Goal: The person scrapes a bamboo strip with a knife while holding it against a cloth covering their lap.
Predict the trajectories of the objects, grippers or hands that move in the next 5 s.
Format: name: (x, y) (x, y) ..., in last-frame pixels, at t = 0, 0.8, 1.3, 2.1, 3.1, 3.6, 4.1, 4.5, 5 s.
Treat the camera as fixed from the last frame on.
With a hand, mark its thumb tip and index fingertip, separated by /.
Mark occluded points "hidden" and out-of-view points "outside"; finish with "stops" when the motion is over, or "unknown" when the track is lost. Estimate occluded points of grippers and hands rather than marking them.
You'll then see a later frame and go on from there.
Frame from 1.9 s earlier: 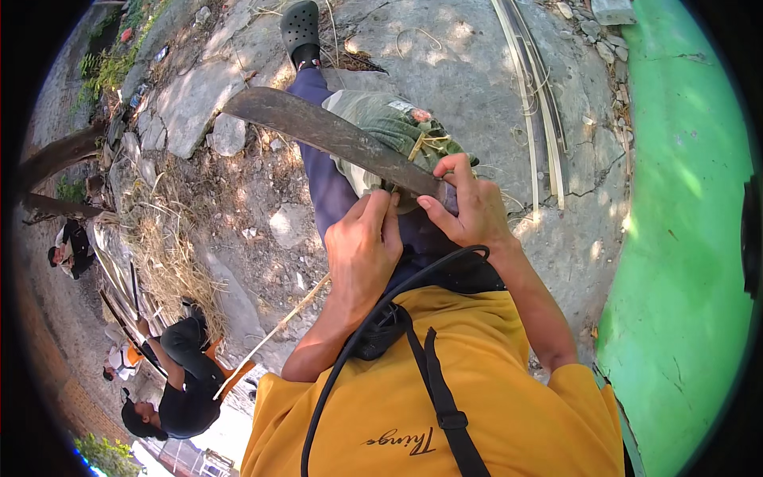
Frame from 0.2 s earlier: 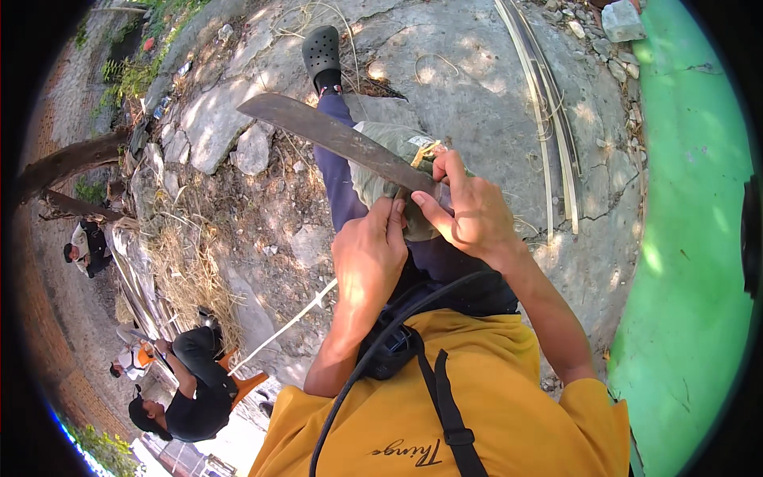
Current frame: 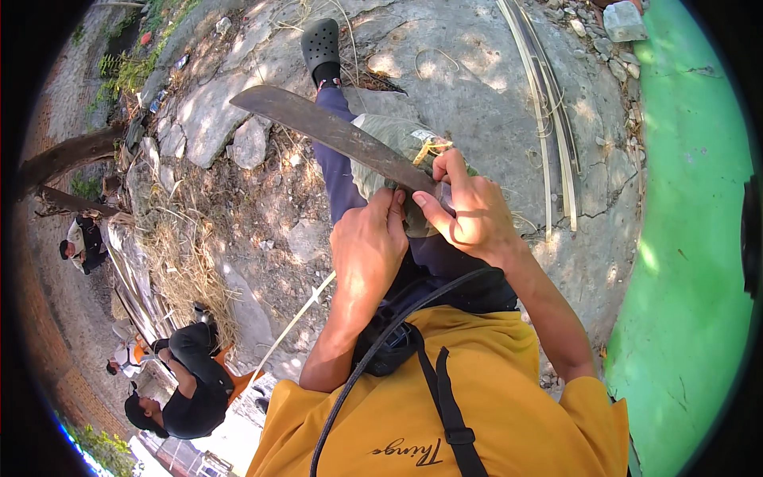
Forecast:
machete with dark blade: (348, 140) (373, 114) (356, 142) (356, 139) (364, 126) (356, 134) (341, 154) (392, 105) (381, 110)
thin bamboo strip: (328, 281) (325, 294) (329, 290) (324, 315) (318, 328) (393, 190) (383, 201) (385, 210) (382, 194)
left hand: (400, 194)/(391, 209) (394, 194)/(390, 212) (396, 194)/(389, 210) (401, 196)/(398, 215) (397, 201)/(391, 226) (393, 194)/(389, 221) (384, 195)/(381, 223) (380, 217)/(376, 245) (378, 207)/(376, 236)
right hand: (416, 193)/(441, 166) (429, 191)/(457, 169) (418, 192)/(445, 168) (417, 190)/(441, 163) (420, 180)/(445, 162) (418, 182)/(445, 158) (411, 192)/(440, 165) (425, 171)/(449, 149) (442, 180)/(462, 168)

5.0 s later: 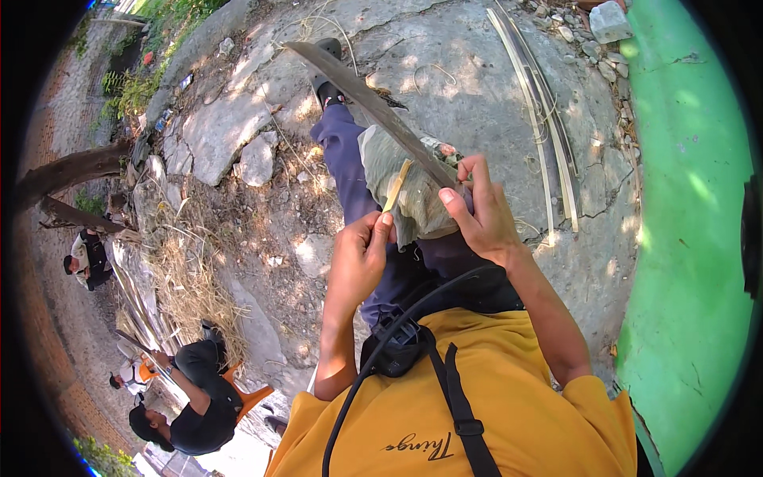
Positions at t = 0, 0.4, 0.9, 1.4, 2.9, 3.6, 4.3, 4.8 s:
machete with dark blade: (387, 122) (371, 137) (358, 160) (366, 144) (369, 144) (370, 144) (470, 75) (481, 141)
thin bamboo strip: (391, 200) (406, 200) (393, 205) (404, 201) (408, 203) (408, 207) (316, 319) (315, 287)
left hand: (388, 212)/(386, 241) (407, 208)/(404, 234) (393, 206)/(390, 233) (403, 208)/(399, 236) (404, 213)/(400, 245) (404, 216)/(400, 244) (377, 214)/(377, 233) (376, 205)/(368, 218)
right hand: (446, 184)/(464, 173) (427, 188)/(449, 164) (424, 201)/(446, 180) (429, 187)/(451, 167) (426, 188)/(449, 170) (427, 193)/(448, 173) (490, 130)/(501, 130) (486, 163)/(505, 161)

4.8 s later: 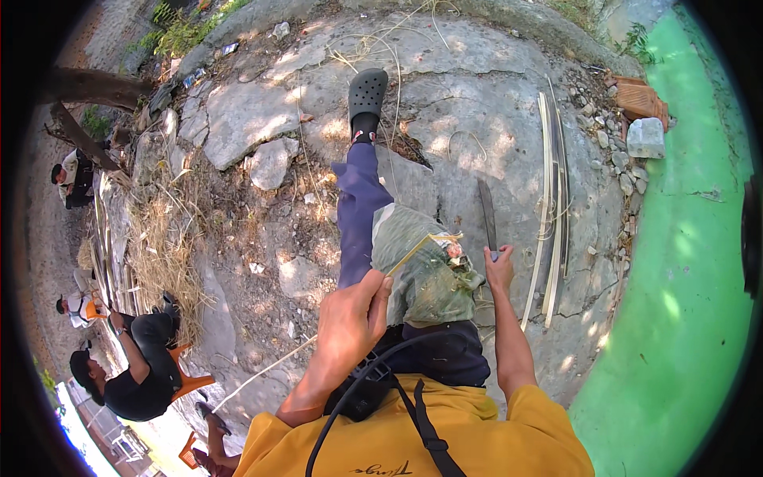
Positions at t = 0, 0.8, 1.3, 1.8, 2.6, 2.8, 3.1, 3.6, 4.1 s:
machete with dark blade: (489, 221) (483, 247) stops
thin bamboo strip: (310, 341) (326, 353) (332, 381) (335, 385) (342, 385) (334, 385) (325, 381) (336, 376) (327, 366)
left hand: (388, 282)/(377, 291) (410, 296)/(396, 302) (424, 333)/(411, 337) (429, 341)/(415, 342) (441, 347)/(431, 354) (423, 343)/(413, 349) (411, 330)/(406, 336) (432, 340)/(421, 342) (423, 336)/(412, 337)
right hand: (486, 243)/(504, 245) (493, 267)/(510, 240) (476, 300)/(488, 295) (489, 297)/(494, 296) (501, 300)/(499, 294) (572, 249)/(562, 249) (555, 228)/(557, 219) (480, 300)/(483, 290) (490, 304)/(483, 300)

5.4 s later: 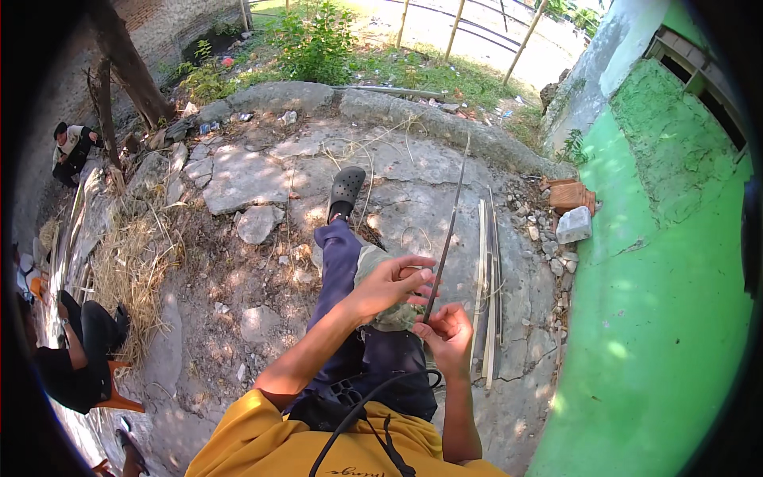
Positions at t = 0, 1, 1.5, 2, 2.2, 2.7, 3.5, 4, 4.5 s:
thin bamboo strip: (447, 244) (507, 252) (447, 277) (412, 288) (412, 297) (419, 276) (420, 258) (421, 222) (409, 219)
left hand: (428, 272)/(433, 260) (346, 289)/(360, 282) (400, 290)/(397, 270) (352, 287)/(352, 281) (340, 290)/(338, 284) (320, 280)/(321, 273) (302, 257)/(286, 247) (297, 235)/(282, 236) (313, 205)/(286, 207)
right hand: (416, 323)/(437, 314) (502, 232)/(483, 219) (472, 255)/(450, 255) (507, 318)/(515, 303) (500, 306)/(507, 292) (491, 303)/(493, 298) (525, 301)/(527, 304) (502, 290)/(504, 296) (468, 284)/(472, 290)

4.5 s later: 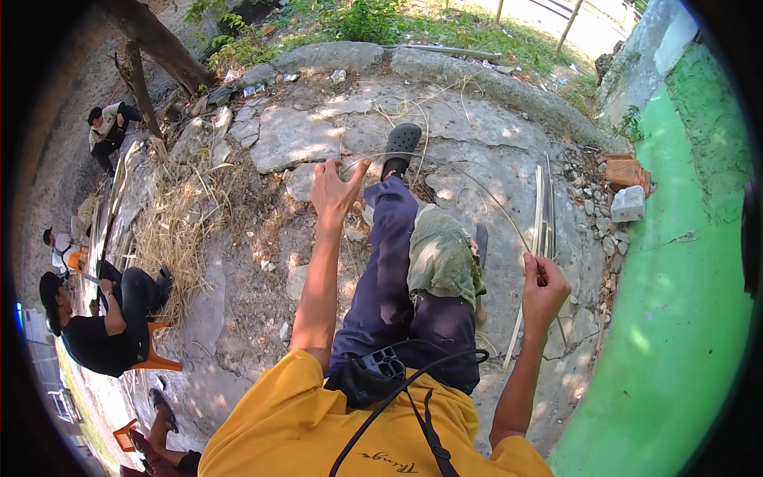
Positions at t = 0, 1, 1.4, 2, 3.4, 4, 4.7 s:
thin bamboo strip: (471, 178) (447, 219) (442, 241) (505, 180) (570, 217) (552, 237) (550, 236)
left hand: (368, 159)/(339, 162) (414, 211)/(410, 184) (419, 233)/(413, 228) (345, 187)/(332, 139) (401, 241)/(377, 218) stops
right hand: (527, 253)/(531, 260) (545, 273)/(545, 267) (536, 273)/(536, 270) (581, 267)/(580, 263) (560, 250)/(562, 242) (549, 263)/(552, 249) (547, 260)/(549, 248)

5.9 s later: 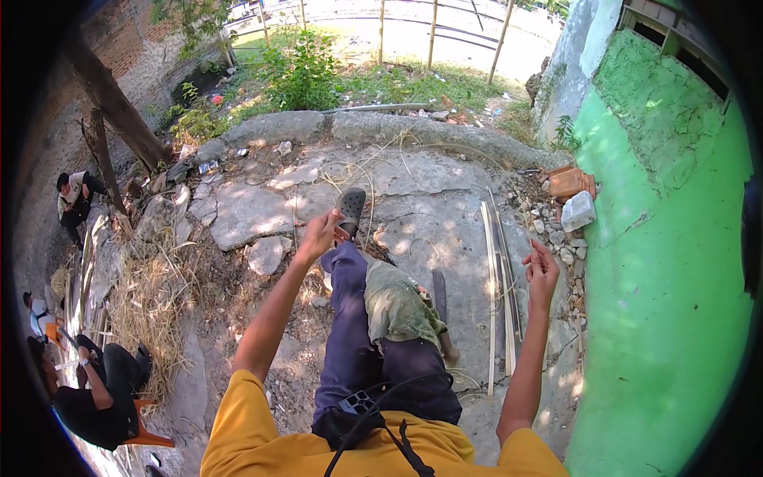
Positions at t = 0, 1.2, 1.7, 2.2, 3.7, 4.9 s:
machete with dark blade: (440, 303) (440, 303) (444, 307) (452, 305) (403, 280) (375, 282)
thin bamboo strip: (441, 200) (369, 281) (385, 293) (391, 294) (386, 328) (401, 314)
left hand: (335, 205)/(344, 217) (366, 291)/(367, 299) (377, 300)/(369, 305) (385, 299)/(379, 306) (375, 343)/(374, 328) (399, 313)/(397, 329)
right hand: (534, 247)/(531, 236) (477, 230)/(467, 222) (440, 347)/(455, 342) (452, 339)/(464, 337) (440, 344)/(449, 331) (411, 323)/(433, 321)

